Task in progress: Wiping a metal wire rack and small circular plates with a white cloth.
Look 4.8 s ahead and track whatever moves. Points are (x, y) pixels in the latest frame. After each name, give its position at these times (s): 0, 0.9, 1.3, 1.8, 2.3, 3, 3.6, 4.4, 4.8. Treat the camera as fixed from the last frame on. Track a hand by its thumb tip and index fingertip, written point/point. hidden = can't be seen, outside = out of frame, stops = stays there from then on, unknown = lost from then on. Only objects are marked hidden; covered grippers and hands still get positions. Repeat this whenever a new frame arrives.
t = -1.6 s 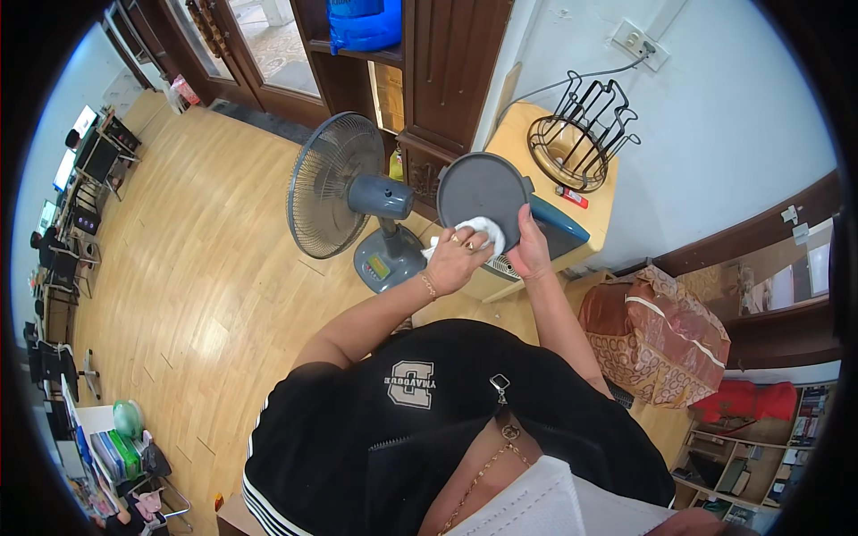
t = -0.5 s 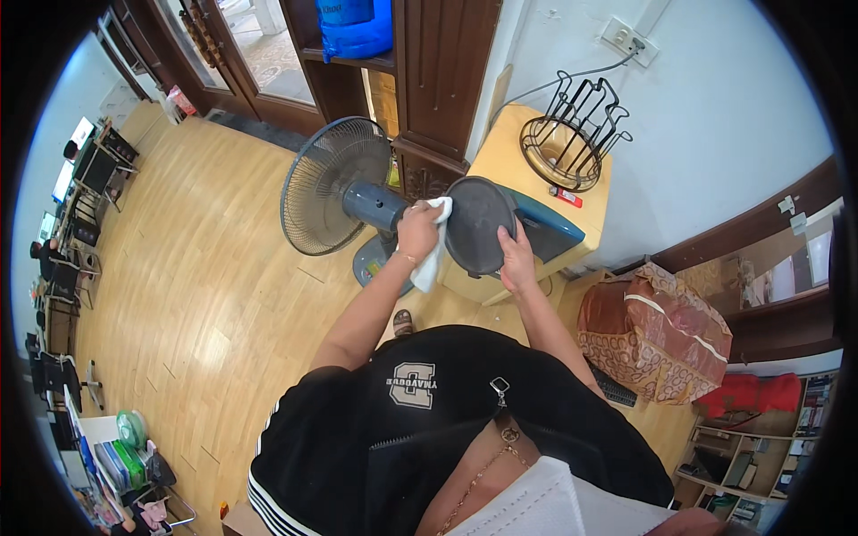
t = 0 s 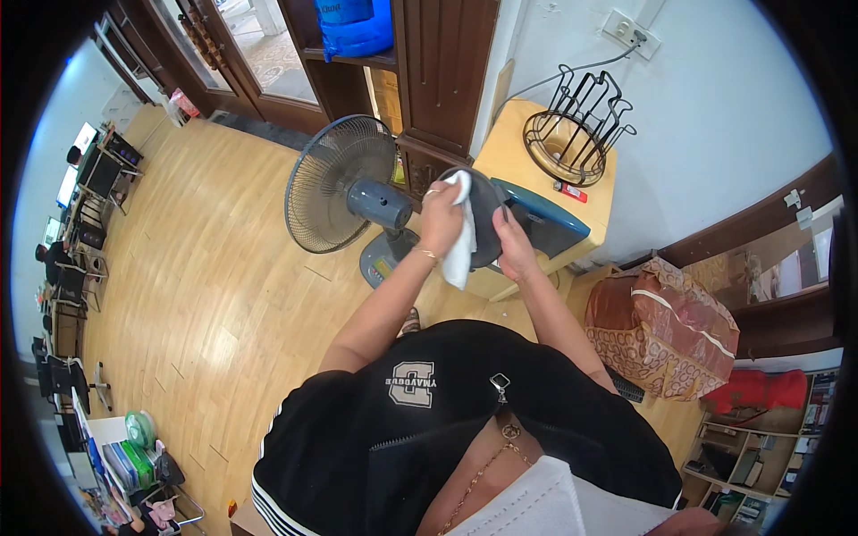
round dark gray plate: (480, 218) (482, 198) (481, 210) (459, 205) (473, 215) (474, 216) (470, 202) stops
white cloth: (460, 234) (485, 226) (430, 185) (467, 220) (457, 216) (451, 191) (467, 204) (484, 196) (483, 205)
left hand: (455, 206)/(463, 183) (497, 247)/(515, 227) (447, 195)/(458, 175) (482, 248)/(494, 233) (452, 202)/(454, 172) (454, 196)/(466, 173) (466, 213)/(477, 201) (485, 219)/(500, 206) (487, 236)/(504, 228)
right hand: (501, 209)/(488, 198) (525, 205)/(507, 192) (515, 208)/(502, 194) (497, 208)/(482, 197) (490, 209)/(477, 204) (510, 204)/(487, 192) (510, 199)/(489, 187) (518, 193)/(488, 189) (521, 189)/(500, 175)

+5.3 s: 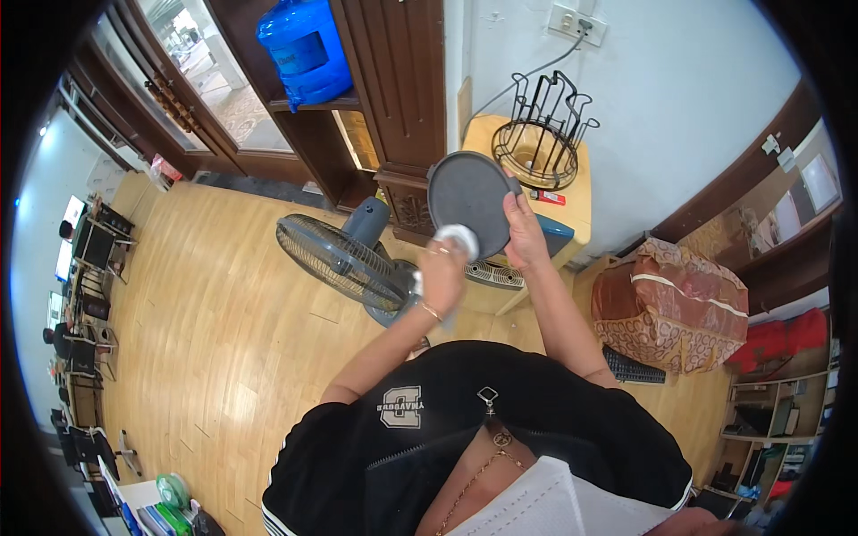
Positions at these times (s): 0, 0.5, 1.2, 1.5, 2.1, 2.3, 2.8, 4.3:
round dark gray plate: (471, 204) (462, 232) (489, 280) (527, 290) (546, 325) (513, 314) (413, 271) (270, 223)
white cloth: (453, 247) (425, 234) (449, 256) (484, 273) (527, 309) (462, 316) (354, 287) (272, 164)
left hand: (457, 263)/(462, 255) (415, 217)/(417, 204) (452, 258)/(454, 245) (487, 267)/(488, 249) (523, 314)/(513, 293) (467, 313)/(465, 299) (360, 312)/(357, 292) (277, 175)/(282, 152)
right hand: (511, 191)/(501, 171) (493, 212)/(485, 193) (499, 248)/(502, 243) (546, 258)/(545, 252) (538, 306)/(537, 299) (521, 289)/(521, 280) (475, 279)/(465, 259) (286, 221)/(282, 198)

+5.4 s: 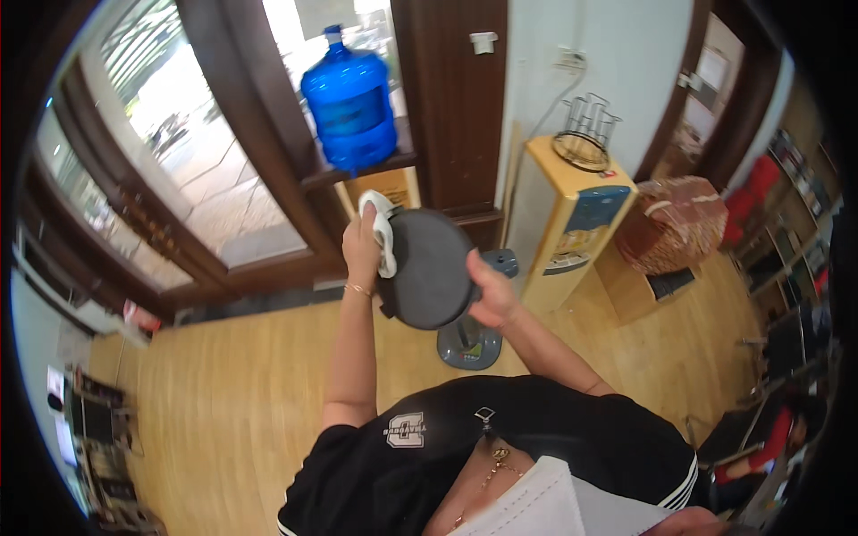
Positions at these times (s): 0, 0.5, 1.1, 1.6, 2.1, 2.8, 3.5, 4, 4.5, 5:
round dark gray plate: (428, 268) (428, 245) (447, 247) (424, 265) (428, 268) (426, 249) (449, 238) (458, 238) (492, 267) (476, 244)
white cloth: (381, 230) (380, 263) (444, 279) (436, 272) (409, 298) (430, 256) (457, 270) (466, 252) (457, 232) (489, 272)
left hand: (372, 209)/(377, 217) (395, 263)/(383, 243) (445, 290)/(441, 267) (449, 297)/(463, 275) (422, 323)/(431, 300) (449, 282)/(457, 250) (467, 293)/(477, 269) (471, 278)/(488, 256) (457, 241)/(457, 215) (496, 295)/(502, 273)
right hand: (475, 250)/(441, 248) (489, 224)/(458, 232) (488, 235)/(463, 238) (463, 232)/(436, 246) (464, 234)/(439, 238) (466, 235)/(444, 226) (495, 229)/(471, 220) (512, 228)/(479, 221) (509, 245)/(498, 224) (516, 252)/(504, 233)

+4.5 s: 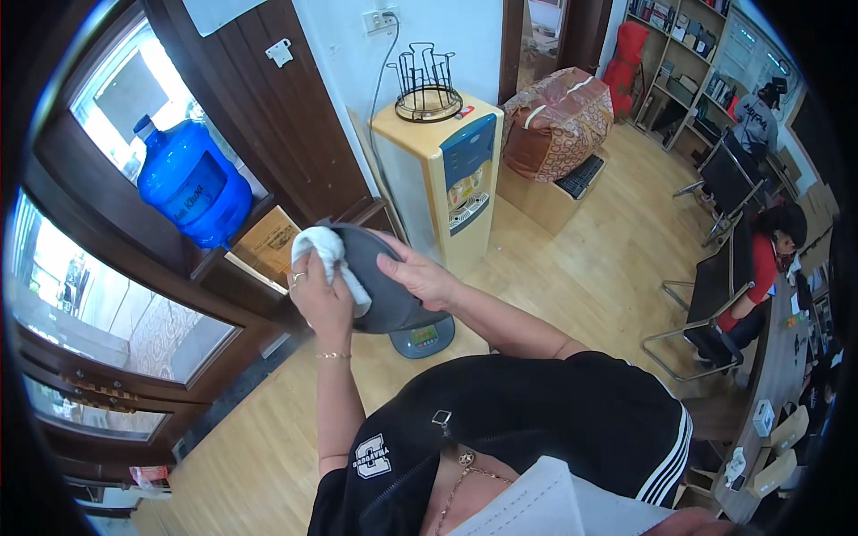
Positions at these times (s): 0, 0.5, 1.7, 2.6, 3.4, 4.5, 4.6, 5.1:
round dark gray plate: (375, 281) (350, 265) (384, 243) (389, 242) (481, 166) (501, 158) (500, 149) (505, 123)
white cloth: (328, 263) (377, 285) (391, 280) (402, 262) (498, 193) (461, 154) (459, 173) (470, 166)
left hand: (334, 270)/(319, 246) (397, 303)/(390, 279) (392, 283)/(377, 272) (421, 287)/(419, 262) (510, 206)/(503, 189) (470, 156)/(461, 145) (470, 176)/(461, 166) (443, 153)/(448, 147)
right hand: (377, 253)/(362, 233) (390, 253)/(374, 237) (408, 239)/(389, 211) (430, 240)/(401, 222) (514, 168)/(488, 165) (526, 144)/(505, 150) (526, 135)/(505, 140) (531, 108)/(512, 111)

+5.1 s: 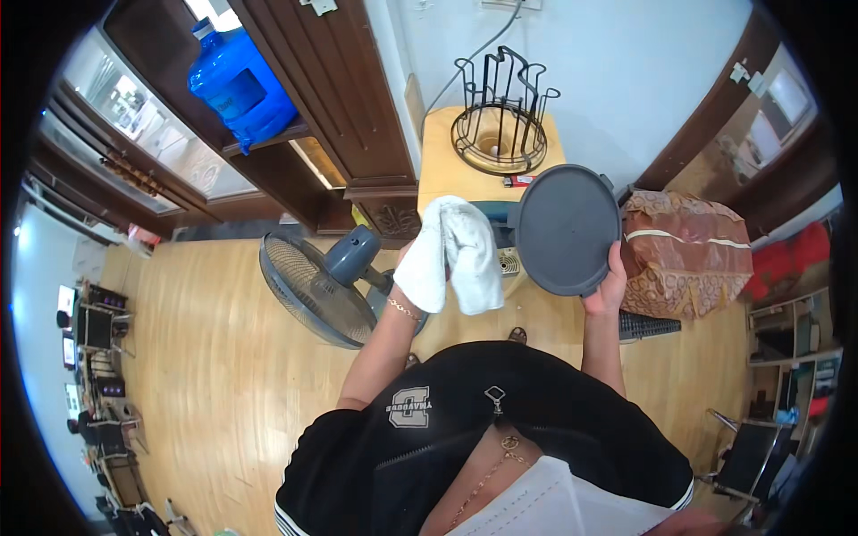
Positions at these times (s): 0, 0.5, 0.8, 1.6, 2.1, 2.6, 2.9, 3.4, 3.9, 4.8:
round dark gray plate: (567, 229) (596, 200) (618, 206) (453, 169) (470, 170) (470, 166) (469, 165) (477, 160) (475, 163) (498, 171)
white cloth: (452, 255) (552, 245) (598, 255) (589, 136) (523, 85) (533, 118) (617, 115) (533, 153) (555, 145) (553, 121)
black metal wire rack: (501, 118) (501, 118) (501, 118) (501, 118) (485, 100) (491, 105) (501, 110) (501, 107) (499, 107) (509, 99)
left hand: (430, 219)/(452, 211) (549, 204)/(561, 197) (587, 215)/(585, 198) (424, 129)/(407, 109) (492, 125)/(467, 106) (475, 104)/(456, 113) (472, 106)/(453, 115) (479, 102)/(458, 112) (472, 102)/(451, 112) (506, 110)/(486, 93)
right hand: (616, 239)/(592, 221) (622, 203)/(595, 193) (635, 213)/(611, 204) (599, 126)/(610, 104) (520, 109)/(509, 88) (553, 155)/(548, 142) (634, 112)/(625, 105) (527, 134)/(520, 120) (554, 137)/(554, 129) (557, 97)/(549, 88)

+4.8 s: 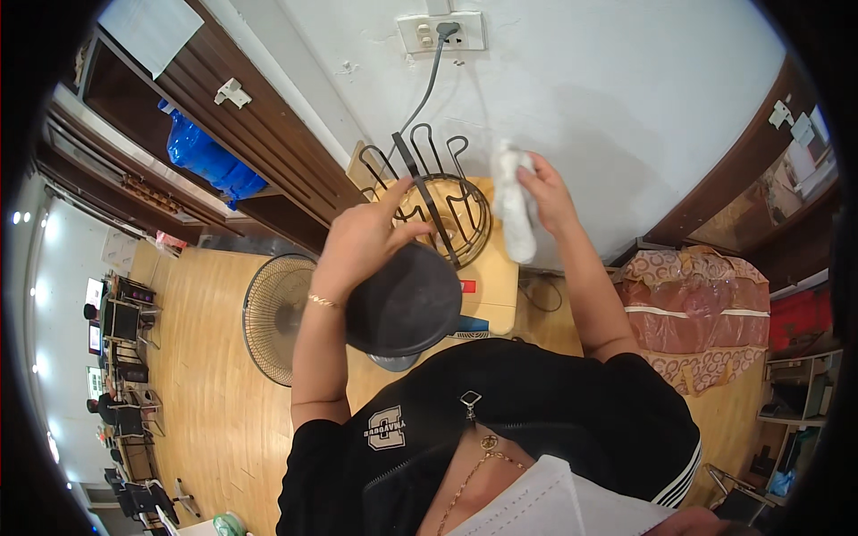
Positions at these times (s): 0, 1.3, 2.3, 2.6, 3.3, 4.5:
round dark gray plate: (404, 299) (355, 272) (476, 221) (566, 265) (639, 226) (531, 224)
white cloth: (512, 201) (482, 212) (540, 303) (544, 181) (519, 254) (384, 204)
left hand: (419, 220)/(405, 193) (308, 218)/(315, 220) (391, 215)/(383, 210) (542, 325)/(553, 307) (510, 276)/(507, 243) (412, 211)/(376, 183)
right hand: (518, 170)/(514, 154) (485, 182)/(494, 155) (544, 224)/(525, 208) (579, 193)/(563, 179) (599, 222)/(584, 209) (573, 224)/(571, 217)

